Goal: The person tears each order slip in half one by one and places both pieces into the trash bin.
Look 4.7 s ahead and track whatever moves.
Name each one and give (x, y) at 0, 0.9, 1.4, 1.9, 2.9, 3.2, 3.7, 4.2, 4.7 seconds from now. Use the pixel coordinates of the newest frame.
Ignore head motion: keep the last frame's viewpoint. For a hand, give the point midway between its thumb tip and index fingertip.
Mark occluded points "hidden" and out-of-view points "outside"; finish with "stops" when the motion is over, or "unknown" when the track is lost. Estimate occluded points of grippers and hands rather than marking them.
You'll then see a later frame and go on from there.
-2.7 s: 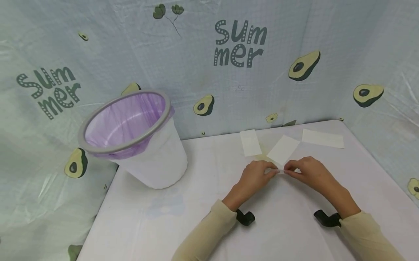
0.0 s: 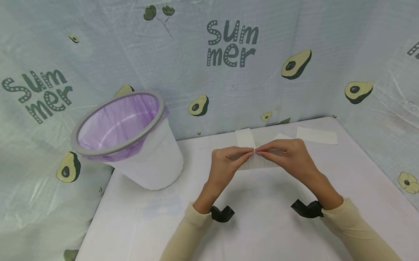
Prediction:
white lined order slip: (257, 159) (237, 170) (230, 170) (223, 165) (212, 148) (207, 145) (204, 140) (199, 135) (191, 134)
left hand: (250, 152) (230, 163) (224, 162) (217, 156) (206, 137) (201, 135) (197, 129) (192, 124) (184, 122)
right hand: (257, 153) (237, 164) (227, 162) (221, 157) (210, 139) (206, 135) (203, 129) (197, 124) (190, 122)

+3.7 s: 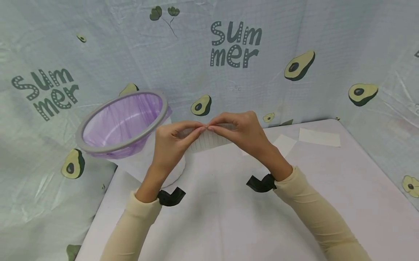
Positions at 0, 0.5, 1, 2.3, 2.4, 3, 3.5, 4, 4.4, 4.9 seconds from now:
white lined order slip: (208, 140) (203, 135) (195, 133) (169, 122) (169, 121) (161, 116) (155, 111) (145, 110) (141, 108) (138, 104)
left hand: (201, 128) (196, 124) (188, 122) (162, 109) (160, 108) (153, 102) (146, 97) (131, 96) (127, 95) (124, 92)
right hand: (207, 129) (201, 124) (194, 121) (168, 109) (168, 108) (160, 102) (157, 98) (156, 98) (154, 96) (152, 92)

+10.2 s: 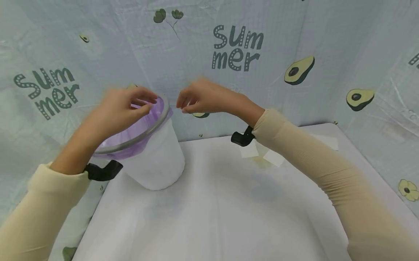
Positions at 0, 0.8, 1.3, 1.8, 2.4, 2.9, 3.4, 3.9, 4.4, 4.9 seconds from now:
left hand: (152, 104) (187, 153) (194, 153) (206, 152) (215, 154) (227, 162) (227, 163) (234, 168) (244, 169) (253, 164)
right hand: (178, 111) (226, 134) (239, 150) (254, 161) (266, 161) (279, 158) (285, 153) (289, 152) (290, 151) (291, 147)

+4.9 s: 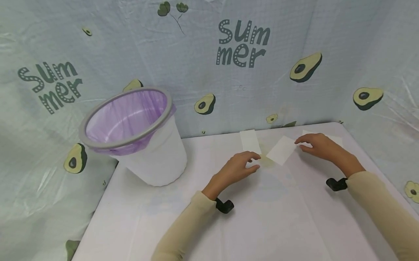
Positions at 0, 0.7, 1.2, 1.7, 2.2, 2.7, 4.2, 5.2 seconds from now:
left hand: (257, 163) (269, 154) (279, 156) (278, 155) (277, 154) (274, 151) (274, 145) (277, 146)
right hand: (295, 146) (289, 143) (290, 142) (290, 145) (290, 148) (286, 148) (282, 147) (281, 147)

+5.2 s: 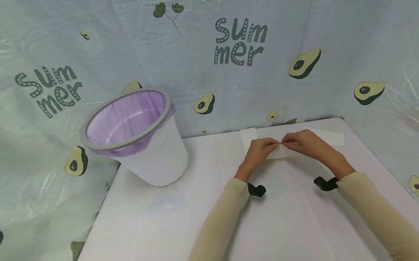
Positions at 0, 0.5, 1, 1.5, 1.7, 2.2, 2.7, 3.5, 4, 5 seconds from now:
white lined order slip: (281, 151) (280, 151) (278, 155) (275, 156) (274, 157) (271, 158) (268, 157) (263, 157) (257, 155) (255, 157)
left hand: (276, 144) (275, 142) (273, 145) (269, 147) (267, 148) (264, 148) (261, 149) (256, 149) (251, 147) (248, 148)
right hand: (280, 145) (279, 143) (277, 146) (273, 148) (273, 149) (271, 151) (267, 150) (262, 150) (256, 149) (255, 150)

